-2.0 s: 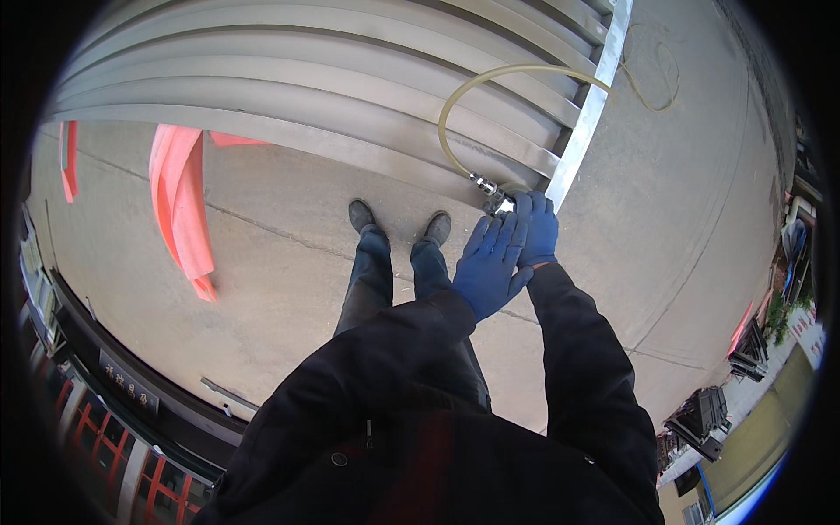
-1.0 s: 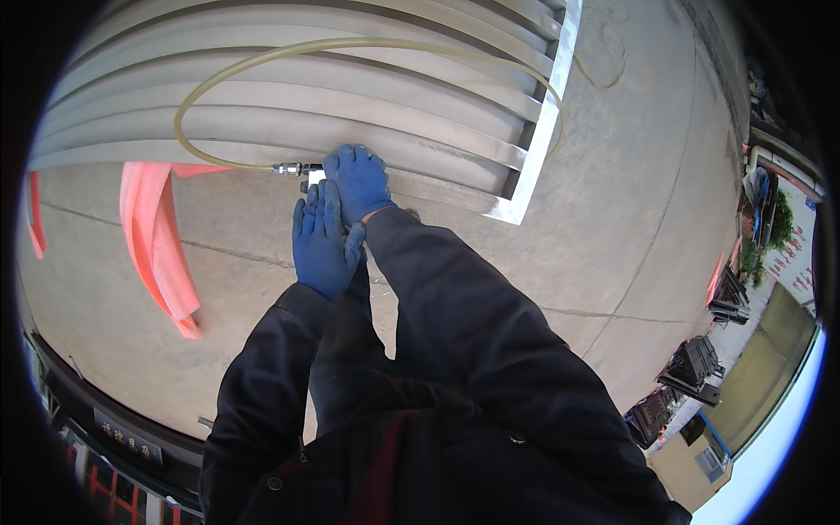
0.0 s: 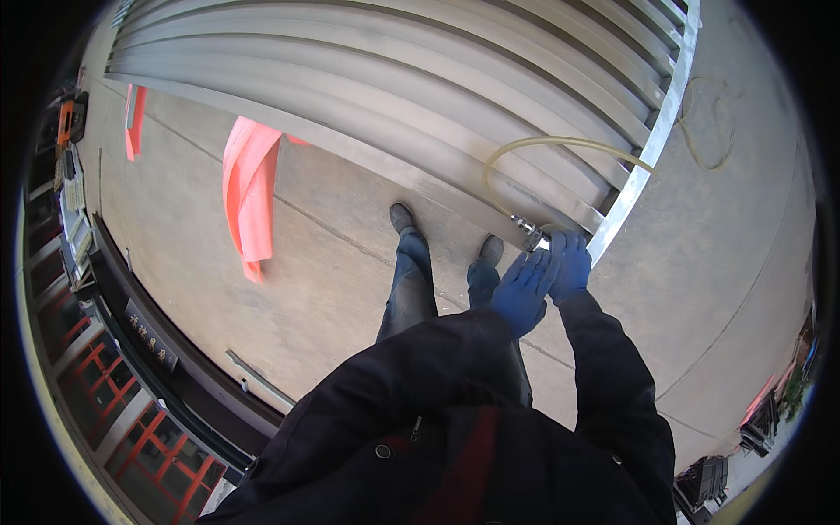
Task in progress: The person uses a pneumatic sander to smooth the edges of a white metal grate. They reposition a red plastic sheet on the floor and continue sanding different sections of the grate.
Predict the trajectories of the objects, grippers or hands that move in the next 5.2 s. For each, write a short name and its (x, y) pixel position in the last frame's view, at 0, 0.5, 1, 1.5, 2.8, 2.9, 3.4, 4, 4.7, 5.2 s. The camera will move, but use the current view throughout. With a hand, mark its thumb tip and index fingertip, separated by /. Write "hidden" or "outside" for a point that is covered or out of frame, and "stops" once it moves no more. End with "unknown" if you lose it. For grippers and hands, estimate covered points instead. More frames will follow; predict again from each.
pneumatic sander with air hose: (542, 240) (408, 182) (450, 203) (469, 215) (453, 212) (448, 204) (452, 206) (462, 196) (494, 218) (491, 204)
left hand: (542, 302)/(554, 260) (430, 240)/(414, 195) (460, 267)/(451, 218) (497, 262)/(472, 221) (481, 254)/(450, 216) (482, 254)/(451, 216) (480, 255)/(454, 218) (488, 253)/(464, 213) (514, 269)/(494, 224) (505, 257)/(488, 212)
right hand: (543, 252)/(551, 234) (426, 195)/(428, 177) (461, 216)/(463, 196) (476, 220)/(482, 206) (460, 209)/(464, 197) (459, 211)/(464, 196) (465, 212)/(472, 197) (479, 208)/(484, 192) (503, 222)/(517, 212) (498, 207)/(508, 189)

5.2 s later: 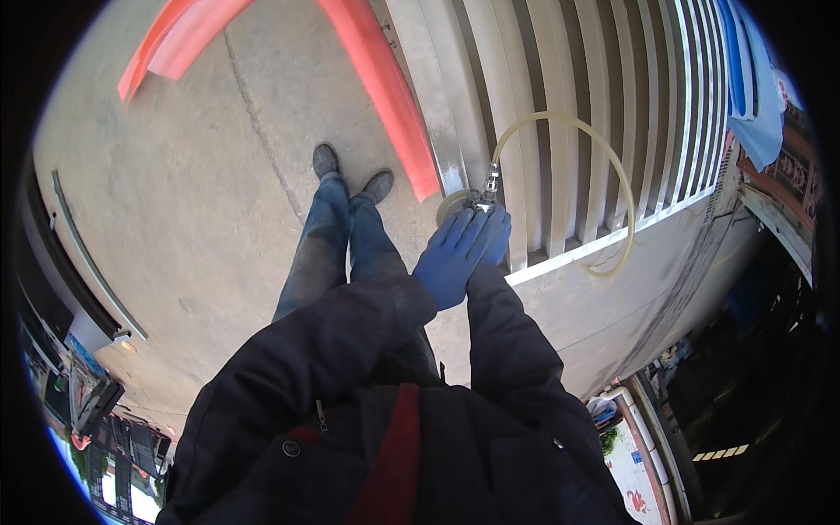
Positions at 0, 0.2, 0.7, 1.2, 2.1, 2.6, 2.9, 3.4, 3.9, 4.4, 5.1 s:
pneumatic sander with air hose: (478, 207) (485, 171) (479, 177) (475, 184) (467, 193) (471, 225) (470, 230) (470, 206) (470, 193) (475, 222) (475, 226)
left hand: (470, 265)/(490, 223) (478, 235)/(497, 192) (472, 243)/(490, 198) (467, 250)/(485, 207) (444, 256)/(469, 219) (448, 276)/(480, 243) (444, 281)/(479, 252) (444, 254)/(477, 224) (442, 240)/(475, 209) (452, 269)/(481, 238) (462, 282)/(484, 252)
right hand: (470, 207)/(487, 200) (478, 179)/(492, 173) (473, 183)/(490, 180) (473, 188)/(485, 184) (459, 202)/(470, 200) (460, 225)/(474, 224) (461, 230)/(476, 227) (463, 211)/(476, 210) (461, 198)/(475, 199) (468, 223)/(479, 220) (464, 229)/(480, 225)

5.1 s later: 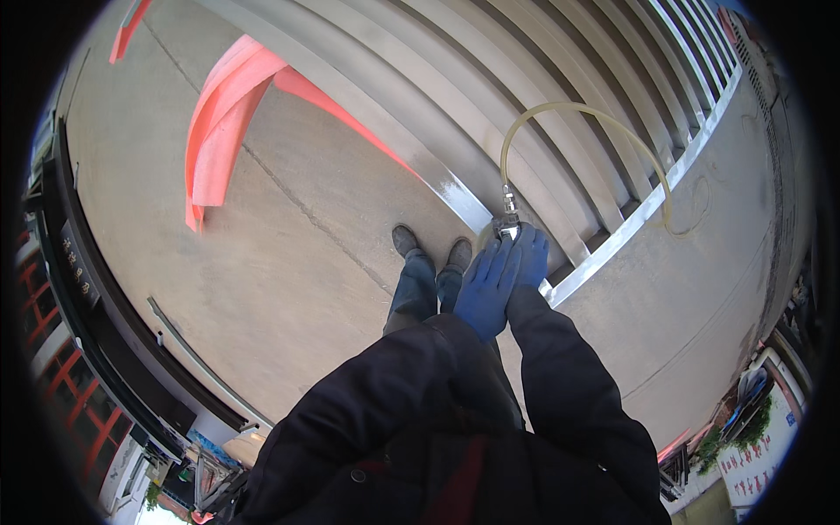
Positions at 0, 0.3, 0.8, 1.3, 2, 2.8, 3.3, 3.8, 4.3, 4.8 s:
pneumatic sander with air hose: (507, 231) (504, 239) (508, 244) (532, 264) (512, 210) (504, 208) (527, 242) (539, 273) (539, 270) (535, 261)
left hand: (509, 292)/(516, 253) (504, 302)/(511, 255) (510, 298)/(514, 260) (527, 318)/(539, 278) (518, 273)/(516, 231) (510, 272)/(506, 229) (520, 295)/(528, 256) (531, 321)/(544, 285) (530, 317)/(544, 280) (527, 312)/(538, 276)
right hand: (503, 240)/(520, 230) (500, 245)/(517, 235) (504, 247)/(520, 239) (530, 265)/(545, 258) (514, 220)/(530, 211) (501, 213)/(520, 203) (522, 243)/(537, 237) (536, 274)/(551, 266) (536, 269)/(552, 262) (530, 264)/(543, 261)

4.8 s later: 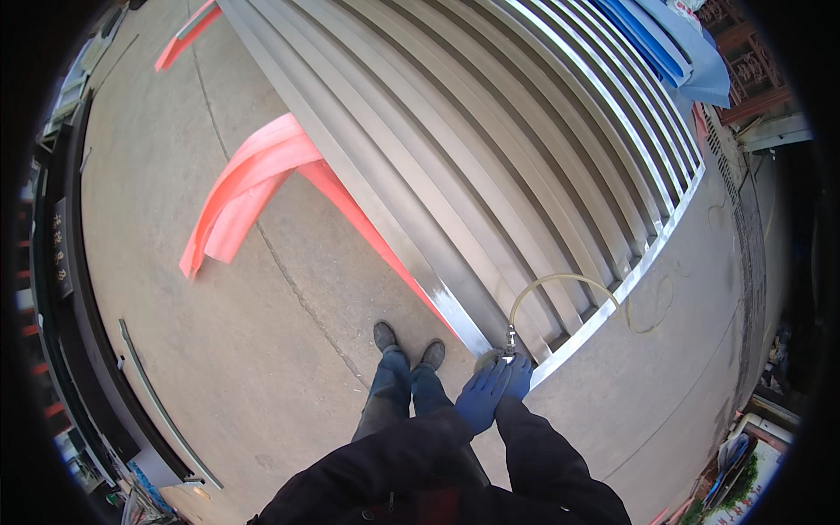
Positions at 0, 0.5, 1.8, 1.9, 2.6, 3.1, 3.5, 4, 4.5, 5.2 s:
pneumatic sander with air hose: (504, 358) (510, 369) (483, 341) (493, 352) (511, 370) (521, 390) (522, 385) (516, 381) (486, 332) (427, 258)
left hand: (496, 400)/(507, 370) (506, 408)/(517, 378) (478, 382)/(487, 354) (491, 402)/(498, 365) (504, 411)/(516, 379) (507, 430)/(523, 401) (511, 419)/(525, 390) (506, 421)/(521, 390) (483, 382)/(489, 344) (408, 305)/(424, 263)
right hand: (500, 361)/(511, 359) (502, 371)/(516, 369) (478, 342)/(492, 341) (493, 355)/(503, 351) (509, 372)/(525, 366) (515, 390)/(528, 385) (519, 386)/(531, 383) (511, 383)/(525, 380) (482, 336)/(495, 329) (425, 260)/(436, 263)

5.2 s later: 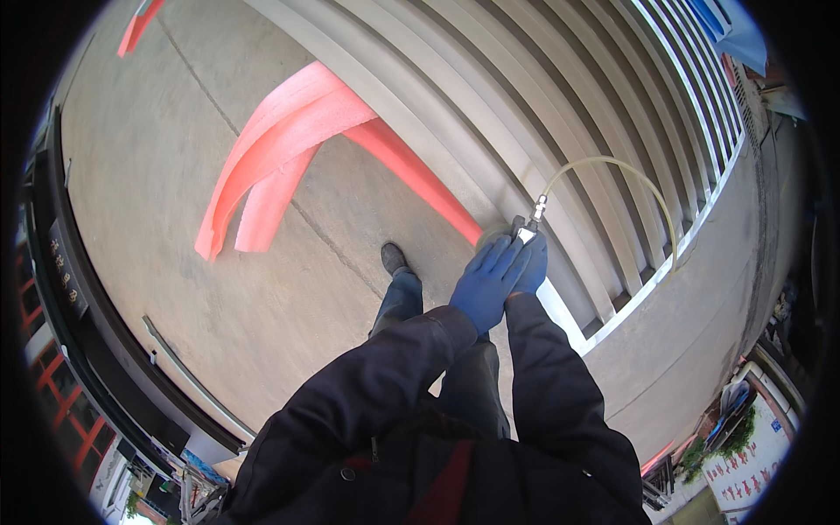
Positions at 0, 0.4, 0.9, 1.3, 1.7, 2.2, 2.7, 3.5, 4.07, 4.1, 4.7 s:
pneumatic sander with air hose: (518, 235) (479, 190) (442, 139) (401, 96) (357, 52) (356, 49) (360, 55) (369, 55) (367, 57) (367, 54) (400, 91)
left hand: (505, 290)/(524, 248) (465, 246)/(484, 201) (430, 199)/(442, 141) (384, 144)/(392, 89) (336, 98)/(347, 46) (334, 90)/(343, 44) (339, 95)/(349, 48) (345, 87)/(352, 44) (349, 94)/(357, 50) (349, 95)/(356, 50) (369, 129)/(385, 84)
right hand: (512, 234)/(521, 235) (473, 192)/(488, 194) (436, 149)/(453, 146) (399, 108)/(417, 107) (359, 63)/(374, 61) (360, 59)/(376, 60) (360, 63)/(380, 61) (375, 65)/(395, 63) (372, 65)/(392, 62) (370, 64)/(390, 60) (397, 99)/(420, 100)

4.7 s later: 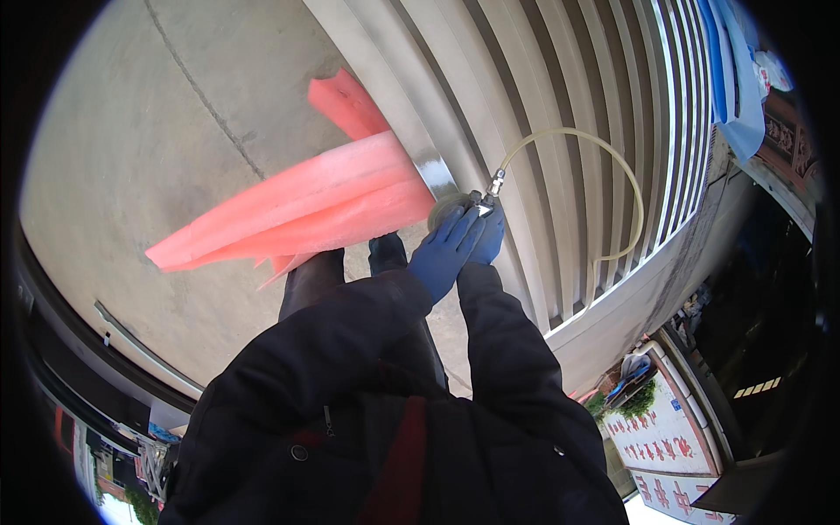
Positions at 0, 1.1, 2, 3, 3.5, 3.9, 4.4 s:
pneumatic sander with air hose: (476, 209) (494, 273) (469, 190) (497, 285) (504, 304) (484, 243) (470, 195)
left hand: (452, 254)/(477, 219) (477, 310)/(499, 287) (463, 257)/(474, 207) (490, 333)/(503, 304) (493, 351)/(511, 326) (491, 310)/(489, 264) (477, 258)/(468, 214)
right hand: (465, 203)/(481, 205) (486, 272)/(499, 267) (458, 189)/(477, 182) (490, 289)/(502, 279) (498, 305)/(509, 294) (477, 244)/(491, 230) (464, 195)/(481, 179)

